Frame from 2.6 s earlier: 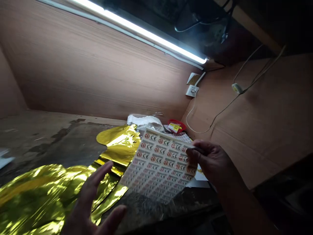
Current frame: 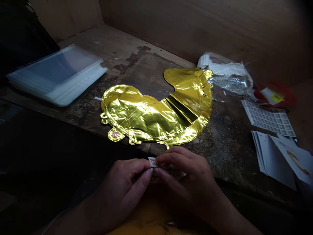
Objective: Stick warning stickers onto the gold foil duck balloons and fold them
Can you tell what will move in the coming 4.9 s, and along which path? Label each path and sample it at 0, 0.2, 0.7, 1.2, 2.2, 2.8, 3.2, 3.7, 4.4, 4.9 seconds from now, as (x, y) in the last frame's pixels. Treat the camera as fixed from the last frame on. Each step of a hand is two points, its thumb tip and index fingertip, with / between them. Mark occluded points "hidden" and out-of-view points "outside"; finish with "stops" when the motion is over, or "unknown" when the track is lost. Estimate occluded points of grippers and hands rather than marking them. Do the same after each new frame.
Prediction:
sheet of CE warning stickers: (164, 172) (157, 172) (157, 168) (159, 175) (162, 179) (168, 175) (164, 178) (148, 166) (116, 154) (116, 153)
left hand: (154, 174)/(157, 183) (154, 173)/(157, 182) (155, 176)/(155, 186) (157, 176)/(163, 182) (154, 169)/(156, 166) (152, 168)/(164, 173) (153, 170)/(159, 180) (128, 169)/(129, 143) (106, 152)/(109, 159) (110, 153)/(109, 158)
right hand: (159, 170)/(156, 167) (158, 170)/(154, 167) (159, 169)/(156, 172) (159, 172)/(156, 170) (163, 156)/(162, 164) (174, 161)/(169, 156) (158, 165)/(160, 169) (152, 124)/(152, 129) (125, 121)/(126, 129) (121, 124)/(123, 131)

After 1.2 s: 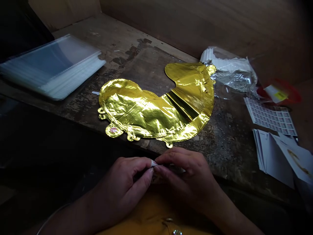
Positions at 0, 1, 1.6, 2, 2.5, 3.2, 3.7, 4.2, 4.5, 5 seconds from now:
sheet of CE warning stickers: (157, 172) (161, 176) (167, 172) (163, 175) (146, 163) (114, 150) stops
left hand: (155, 173)/(161, 179) (153, 166)/(155, 163) (151, 165)/(163, 170) (151, 167)/(157, 177) (126, 166)/(127, 139) (103, 148)/(107, 155) (107, 149)/(107, 154) (108, 147)/(107, 154) (107, 148)/(106, 154) (104, 146)/(108, 153)
right hand: (158, 169)/(155, 167) (162, 153)/(161, 161) (173, 158)/(168, 153) (157, 162)/(159, 166) (151, 120)/(151, 125) (124, 117)/(125, 125) (120, 120)/(121, 126) (123, 122)/(124, 128) stops

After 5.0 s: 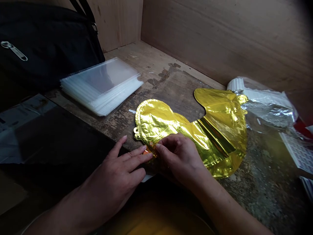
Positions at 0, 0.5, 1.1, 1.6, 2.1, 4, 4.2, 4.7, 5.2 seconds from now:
gold foil duck balloon: (198, 134) (198, 134) (200, 134) (203, 136) (206, 133) (200, 130) (198, 135) stops
sheet of CE warning stickers: (148, 177) (148, 177) (146, 177) (143, 186) (156, 178) hidden (185, 192) (183, 212) (170, 213)
left hand: (137, 173)/(140, 182) (141, 174)/(142, 181) (138, 174)/(141, 181) (127, 182)/(129, 191) (143, 175)/(141, 182) (154, 171)/(158, 179) (167, 185)/(172, 184) (176, 216)/(176, 195) (170, 203)/(168, 191)
right hand: (158, 146)/(156, 152) (156, 146)/(157, 153) (169, 134)/(167, 133) (153, 158)/(150, 162) (161, 137)/(173, 148) (260, 104)/(256, 104) (243, 159)/(222, 145) (194, 204)/(194, 212) (184, 215)/(179, 207)

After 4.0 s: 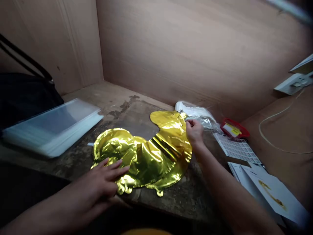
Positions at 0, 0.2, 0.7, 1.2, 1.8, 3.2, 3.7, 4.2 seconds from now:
sheet of CE warning stickers: hidden (127, 205) (126, 225) (114, 231) (116, 226) (122, 230) (125, 228) (129, 229)
left hand: (110, 198)/(115, 205) (111, 205)/(118, 202) (115, 230)/(123, 212) (116, 223)/(121, 213) (117, 226)/(129, 215) (115, 222)/(119, 190) (114, 222)/(128, 226) (121, 228)/outside
right hand: (184, 120)/(184, 120) (158, 164)/(152, 157) (133, 213)/(138, 222) (123, 226)/(116, 220) (119, 222)/(116, 220) (129, 202)/(130, 210) (130, 220)/(128, 216) (123, 220)/(124, 222)

